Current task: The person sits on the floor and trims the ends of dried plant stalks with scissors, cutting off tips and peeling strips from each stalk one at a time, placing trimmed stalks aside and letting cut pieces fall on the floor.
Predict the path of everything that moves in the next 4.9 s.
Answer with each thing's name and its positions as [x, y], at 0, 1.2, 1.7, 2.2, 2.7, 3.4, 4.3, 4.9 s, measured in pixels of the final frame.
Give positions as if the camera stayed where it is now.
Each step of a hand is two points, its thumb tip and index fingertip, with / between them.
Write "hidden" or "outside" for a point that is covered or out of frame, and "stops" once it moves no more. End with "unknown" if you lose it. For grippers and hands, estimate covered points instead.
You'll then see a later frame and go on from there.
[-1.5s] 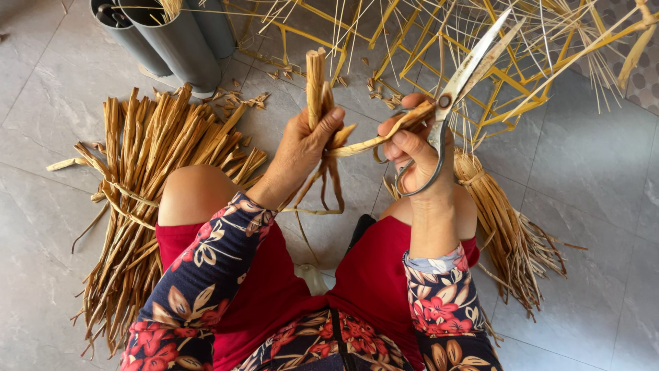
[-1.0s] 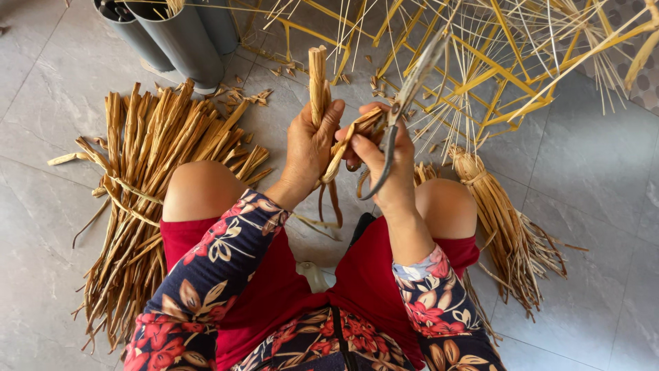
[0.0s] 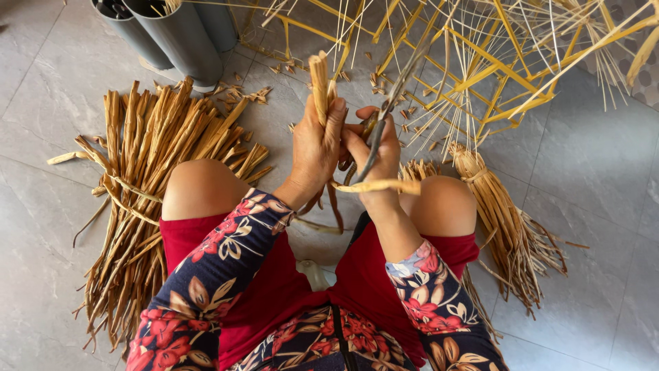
metal scissors: [385, 109] [443, 109] [418, 115] [392, 120] [361, 139] [356, 137] [384, 121] [387, 121]
bunch of dried stalks: [325, 118] [202, 74] [299, 110] [302, 112] [299, 112] [297, 114] [325, 123] [333, 125]
left hand: [338, 102]/[336, 101] [212, 24]/[205, 34] [329, 103]/[332, 95] [339, 110]/[338, 101] [333, 108]/[333, 102] [331, 104]/[331, 103] [344, 110]/[353, 112] [347, 122]/[362, 98]
right hand: [346, 131]/[360, 113] [429, 141]/[419, 121] [388, 146]/[390, 122] [360, 145]/[376, 107] [333, 170]/[348, 130] [331, 163]/[346, 141] [348, 135]/[371, 118] [351, 133]/[372, 124]

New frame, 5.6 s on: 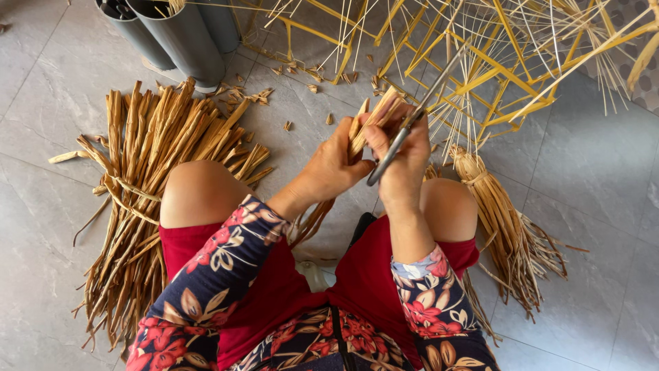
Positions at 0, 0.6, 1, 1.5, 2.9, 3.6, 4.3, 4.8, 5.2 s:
metal scissors: [412, 117] [414, 110] [381, 120] [374, 124] [360, 131] [366, 127] [387, 122] [421, 118] [377, 122]
bunch of dried stalks: [358, 139] [330, 139] [322, 127] [313, 120] [321, 123] [328, 123] [332, 128] [333, 131] [353, 119]
left hand: [370, 159]/[363, 130] [354, 125]/[363, 121] [345, 112]/[348, 107] [330, 102]/[335, 92] [340, 109]/[342, 100] [347, 119]/[349, 112] [354, 124]/[362, 120] [357, 136]/[359, 131] [371, 138]/[370, 86]
right hand: [368, 127]/[388, 112] [382, 132]/[380, 115] [348, 145]/[358, 123] [342, 148]/[360, 109] [332, 152]/[348, 130] [341, 149]/[357, 136] [363, 142]/[384, 107] [381, 150]/[397, 117] [345, 134]/[367, 116]

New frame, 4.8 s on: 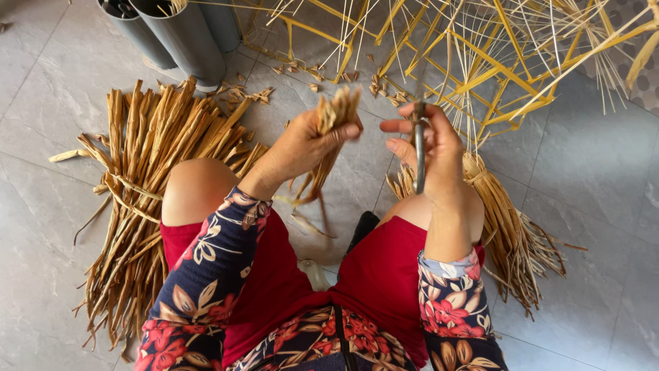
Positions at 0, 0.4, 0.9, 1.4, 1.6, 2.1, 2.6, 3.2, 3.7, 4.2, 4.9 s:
metal scissors: [418, 115] [375, 120] [589, 187] [631, 215] [611, 189] [446, 257] [408, 261] [376, 164] [364, 154] [382, 151] [421, 141]
bunch of dried stalks: [332, 129] [351, 117] [458, 130] [518, 147] [513, 133] [377, 172] [297, 172] [279, 148] [279, 147] [294, 139] [292, 138]
left hand: [355, 134]/[357, 129] [369, 135]/[367, 84] [345, 128]/[340, 119] [303, 103]/[293, 64] [323, 109]/[332, 131] [304, 96]/[339, 72] [245, 37]/[278, 29] [303, 97]/[319, 110] [312, 104]/[325, 118] [329, 119]/[338, 124] [318, 137]/[328, 141]
right hand: [379, 148]/[395, 115] [343, 132]/[365, 114] [636, 161]/[621, 152] outside outside/[653, 151] [417, 226]/[452, 203] [397, 271]/[392, 251] [359, 203]/[376, 155] [348, 192]/[361, 153] [355, 185]/[377, 143] [390, 161]/[405, 134]

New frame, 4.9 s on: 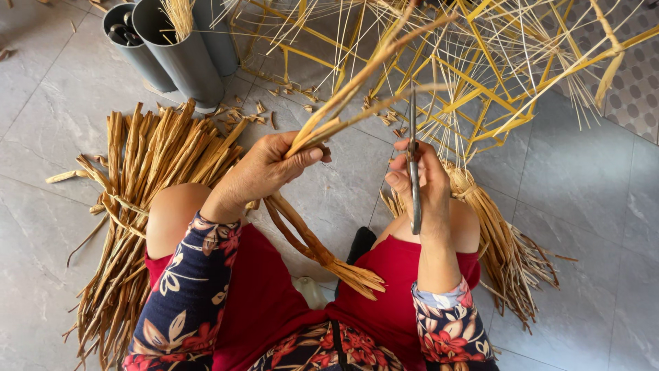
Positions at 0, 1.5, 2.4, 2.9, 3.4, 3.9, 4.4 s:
metal scissors: [413, 155] [300, 153] [486, 234] [407, 218] [461, 235] [454, 238] [550, 238]
bunch of dried stalks: [293, 155] [293, 146] [387, 161] [404, 218] [452, 252] hidden hidden
left hand: [318, 153]/[327, 157] [303, 156]/[311, 134] [297, 159]/[288, 153] [404, 210]/[404, 205] [387, 195]/[399, 180] [175, 134]/[176, 127] [164, 169]/[154, 167]
right hand: [385, 174]/[398, 149] [278, 181]/[300, 155] [479, 206]/[486, 209] [406, 232]/[425, 215] [446, 235]/[459, 233] [444, 235]/[461, 226] [521, 230]/[535, 218]

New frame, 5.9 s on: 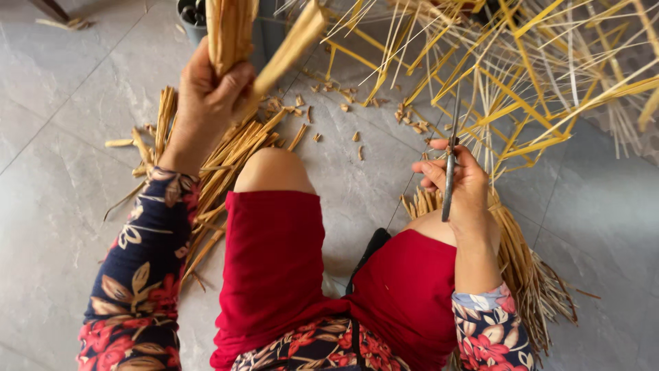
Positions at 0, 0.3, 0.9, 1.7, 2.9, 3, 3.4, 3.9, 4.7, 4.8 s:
metal scissors: [452, 149] [435, 116] [350, 205] [317, 214] [456, 114] [466, 112] [462, 121] [458, 117] [404, 128] [398, 128]
bunch of dried stalks: [229, 46] [388, 68] [312, 67] [241, 22] [383, 120] [382, 118] [381, 118] [378, 122] [352, 96] [348, 96]
single dried stalk: [280, 62] [371, 234] [324, 204] [339, 190] [395, 145] [397, 142] [393, 144] [391, 151] [373, 133] [372, 134]
left hand: [250, 73]/[249, 56] [388, 92]/[382, 85] [327, 58]/[322, 48] [275, 35]/[265, 20] [401, 136]/[400, 136] [396, 135]/[399, 135] [398, 137]/[398, 134] [395, 137]/[395, 134] [372, 105]/[378, 96] [372, 105]/[375, 95]
right hand: [427, 163]/[435, 144] [399, 136]/[419, 118] [335, 216]/[343, 210] [304, 209]/[311, 202] [411, 126]/[439, 108] [415, 126]/[442, 106] [413, 129]/[438, 110] [406, 134]/[433, 110] [374, 150]/[404, 113] [368, 151]/[401, 114]

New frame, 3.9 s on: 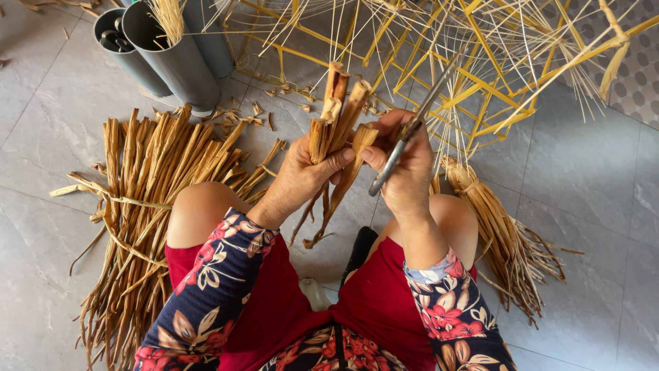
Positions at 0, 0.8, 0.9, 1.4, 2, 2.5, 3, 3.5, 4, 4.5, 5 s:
metal scissors: [412, 126] [360, 143] [353, 143] [348, 148] [347, 144] [367, 130] [383, 122] [428, 123] [417, 121] [354, 140] [353, 147]
bunch of dried stalks: [332, 139] [296, 118] [293, 119] [297, 124] [296, 122] [307, 127] [327, 135] [346, 155] [332, 150] [310, 129] [311, 130]
single dried stalk: [350, 170] [328, 154] [327, 154] [330, 149] [326, 144] [335, 142] hidden hidden hidden hidden hidden
left hand: [352, 154]/[352, 149] [321, 125]/[326, 114] [320, 125]/[322, 113] [328, 129]/[324, 116] [325, 127]/[322, 115] [331, 135]/[332, 123] [346, 144]/[356, 132] [360, 160]/[368, 160] [353, 155]/[356, 152] [333, 134]/[332, 130] [339, 138]/[337, 132]
right hand: [362, 150]/[385, 121] [331, 172]/[357, 126] [326, 173]/[354, 128] [319, 168]/[342, 131] [322, 167]/[342, 146] [335, 157]/[352, 131] [355, 145]/[371, 120] [383, 138]/[405, 114] [373, 146]/[386, 116] [326, 167]/[352, 133] [324, 166]/[346, 135]

